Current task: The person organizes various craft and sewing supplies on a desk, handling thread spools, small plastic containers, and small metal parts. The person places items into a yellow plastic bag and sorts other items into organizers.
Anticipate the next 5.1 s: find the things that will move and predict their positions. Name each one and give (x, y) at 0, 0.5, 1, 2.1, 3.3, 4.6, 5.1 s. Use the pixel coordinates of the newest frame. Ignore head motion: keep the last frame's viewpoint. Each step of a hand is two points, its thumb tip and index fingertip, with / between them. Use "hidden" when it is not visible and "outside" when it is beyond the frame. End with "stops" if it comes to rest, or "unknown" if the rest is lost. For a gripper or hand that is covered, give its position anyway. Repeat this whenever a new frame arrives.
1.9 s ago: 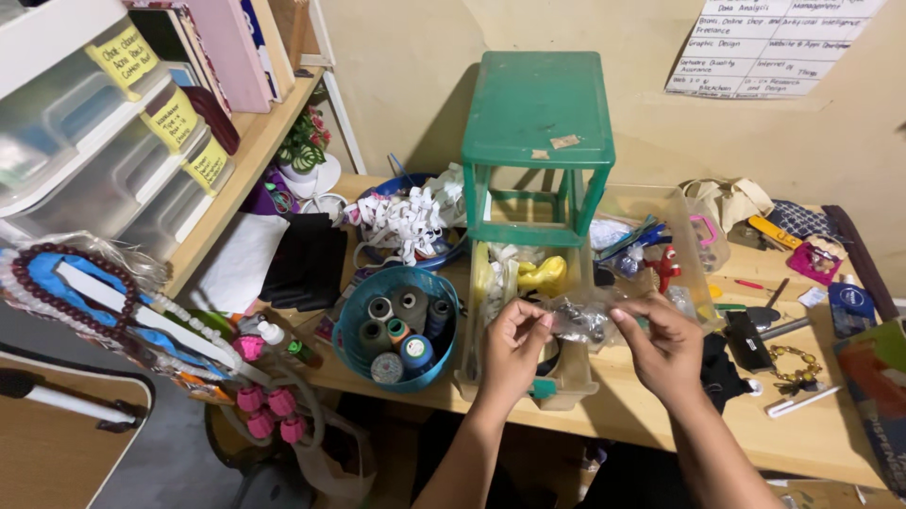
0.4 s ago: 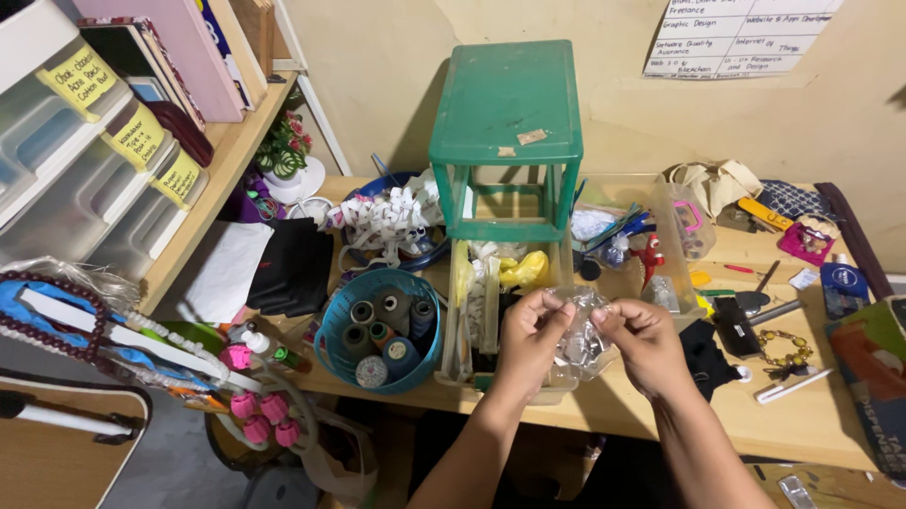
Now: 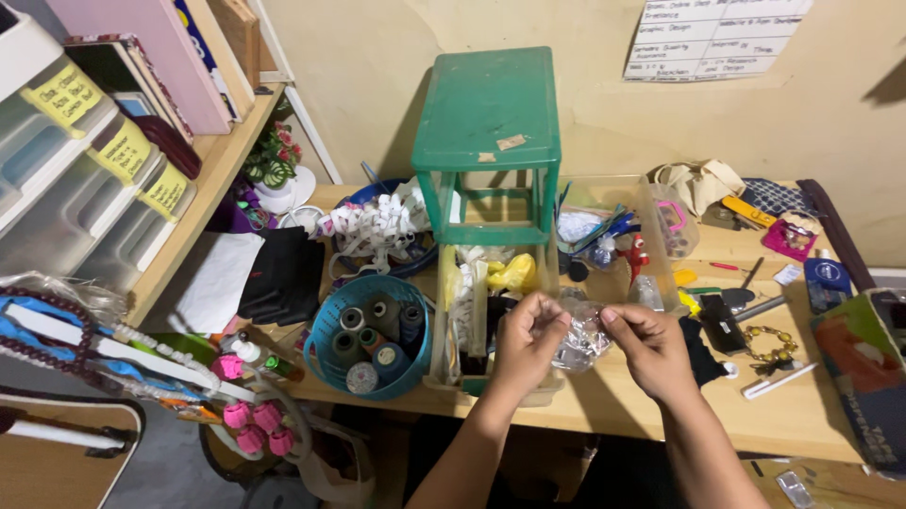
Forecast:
small clear plastic bag: (580, 334) (688, 358) (767, 343) (726, 334) (746, 330) (710, 306) (710, 306)
small silver metal sewing parts: (583, 336) hidden hidden (726, 339) (744, 334) (727, 354) (731, 338)
left hand: (570, 313)/(564, 316) (678, 342)/(672, 345) (740, 333)/(742, 334) (719, 342)/(709, 320) (715, 327)/(745, 304) (718, 345)/(714, 346) (709, 346)/(707, 346)
right hand: (605, 318)/(595, 318) (694, 344)/(692, 332) (794, 324)/(793, 326) (749, 354)/(747, 350) (775, 350)/(768, 328) (796, 352)/(790, 338) (762, 347)/(778, 324)

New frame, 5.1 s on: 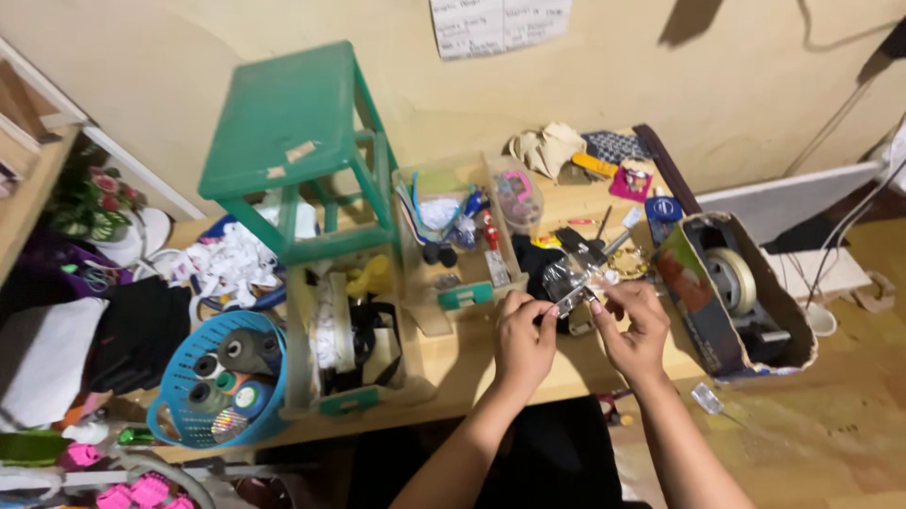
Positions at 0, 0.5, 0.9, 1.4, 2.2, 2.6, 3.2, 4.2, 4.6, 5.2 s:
small silver metal sewing parts: (571, 300) (522, 295) (517, 282) (531, 288) (570, 298) (593, 300) (549, 309) (510, 304) (490, 309) (480, 310)
left hand: (554, 311)/(552, 311) (501, 300)/(500, 302) (502, 299)/(510, 295) (516, 302)/(525, 299) (558, 305)/(562, 288) (592, 304)/(595, 285) (550, 308)/(555, 299) (502, 301)/(511, 291) (476, 303)/(487, 294) (459, 304)/(474, 297)
right hand: (598, 301)/(604, 277) (541, 309)/(541, 293) (533, 302)/(536, 283) (549, 306)/(553, 286) (590, 314)/(595, 297) (617, 316)/(619, 296) (588, 332)/(586, 314) (568, 319)/(566, 304) (551, 319)/(549, 305) (541, 313)/(539, 301)

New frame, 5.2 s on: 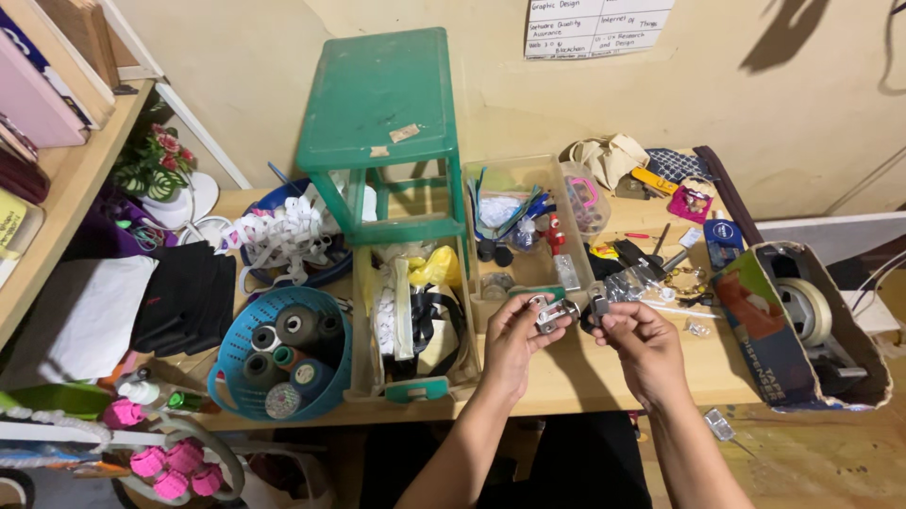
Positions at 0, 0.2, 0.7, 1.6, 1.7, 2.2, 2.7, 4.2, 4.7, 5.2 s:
small silver metal sewing parts: (555, 312) (554, 312) (568, 318) (603, 344) (606, 346) (603, 347) (558, 346) (92, 199) (57, 140) (43, 155)
left hand: (534, 304)/(549, 298) (537, 304)/(552, 297) (555, 303)/(566, 302) (592, 319)/(603, 318) (595, 322)/(605, 319) (588, 321)/(603, 316) (548, 325)/(542, 312) (49, 194)/(71, 180) (51, 221)/(66, 202) (43, 211)/(55, 199)
right hand: (612, 322)/(610, 309) (615, 319)/(613, 306) (631, 316)/(631, 304) (692, 328)/(699, 316) (688, 333)/(693, 319) (624, 352)/(622, 333) (572, 347)/(568, 329) (90, 209)/(85, 205) (63, 157)/(58, 133) (64, 155)/(57, 136)

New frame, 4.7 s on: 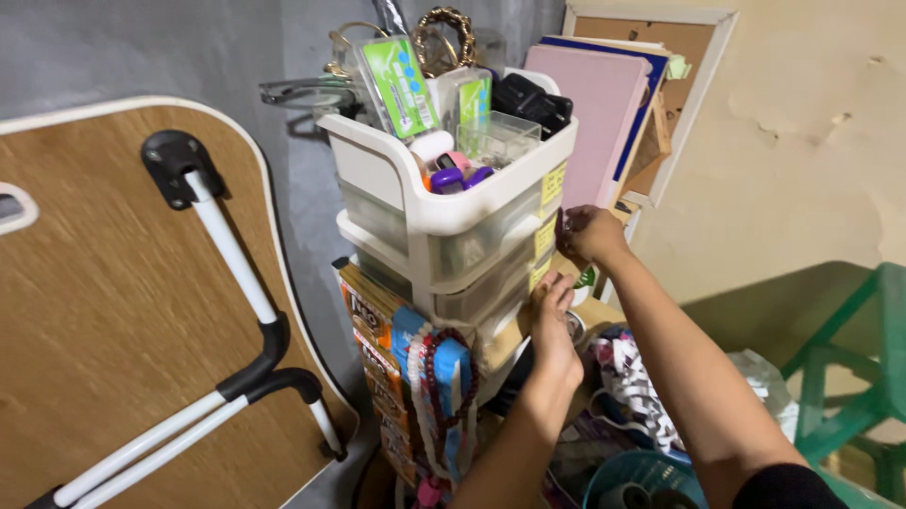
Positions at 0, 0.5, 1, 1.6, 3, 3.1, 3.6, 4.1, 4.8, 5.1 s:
small silver metal sewing parts: (566, 222) (570, 235) (560, 241) stops
left hand: (553, 288)/(556, 272) (564, 282)/(560, 271) (838, 485)/(852, 478) outside outside outside outside outside outside outside
right hand: (561, 235)/(568, 217) (585, 244)/(589, 229) outside outside outside outside outside outside outside outside

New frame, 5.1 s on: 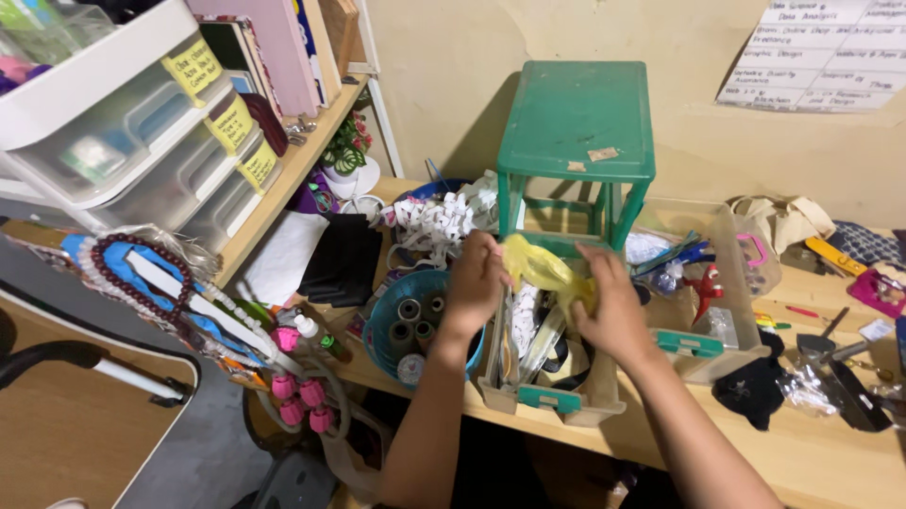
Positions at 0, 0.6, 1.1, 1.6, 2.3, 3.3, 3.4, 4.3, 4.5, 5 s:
yellow plastic bag: (545, 270) (628, 253) (740, 308) (772, 318) (641, 349) (668, 349) (669, 351) (680, 364) (679, 416) (689, 424)
left hand: (496, 248)/(496, 253) (619, 317)/(592, 276) (631, 295)/(617, 302) (588, 315)/(571, 309) (615, 295)/(610, 302) (611, 300)/(617, 288) (610, 326)/(619, 296) (624, 342)/(657, 302) (636, 355)/(660, 318) (630, 377)/(618, 369)
right hand: (581, 305)/(576, 250) (642, 243)/(625, 239) (884, 284)/(870, 293) outside (634, 367)/(628, 339) (715, 350)/(732, 365) (713, 358)/(733, 358) (696, 339)/(694, 349) (642, 371)/(643, 353) (645, 381)/(651, 399)

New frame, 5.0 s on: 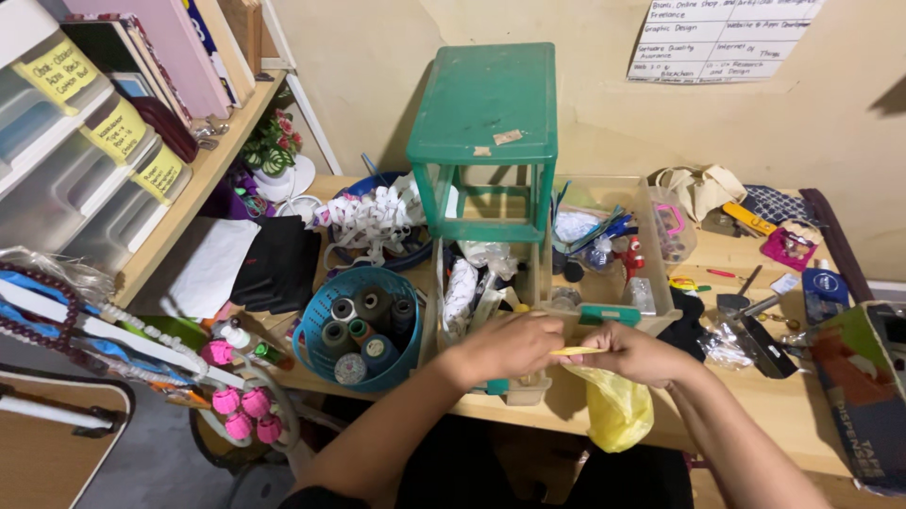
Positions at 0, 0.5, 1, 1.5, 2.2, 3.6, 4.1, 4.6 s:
yellow plastic bag: (613, 396) (622, 397) (623, 374) (635, 368) (677, 349) (735, 418) (726, 432) (693, 397)
left hand: (555, 358)/(544, 351) (576, 360)/(566, 356) (569, 360)/(556, 352) (523, 331)/(515, 295) (637, 307)/(640, 321) (739, 354)/(729, 362) (813, 410)/(758, 388) (649, 345)/(634, 351)
right hand: (571, 360)/(579, 376) (601, 358)/(602, 357) (631, 343)/(631, 341) (638, 318)/(629, 336) (765, 326)/(748, 327) (775, 391)/(778, 407) (750, 377)/(775, 403) (761, 395)/(799, 416)

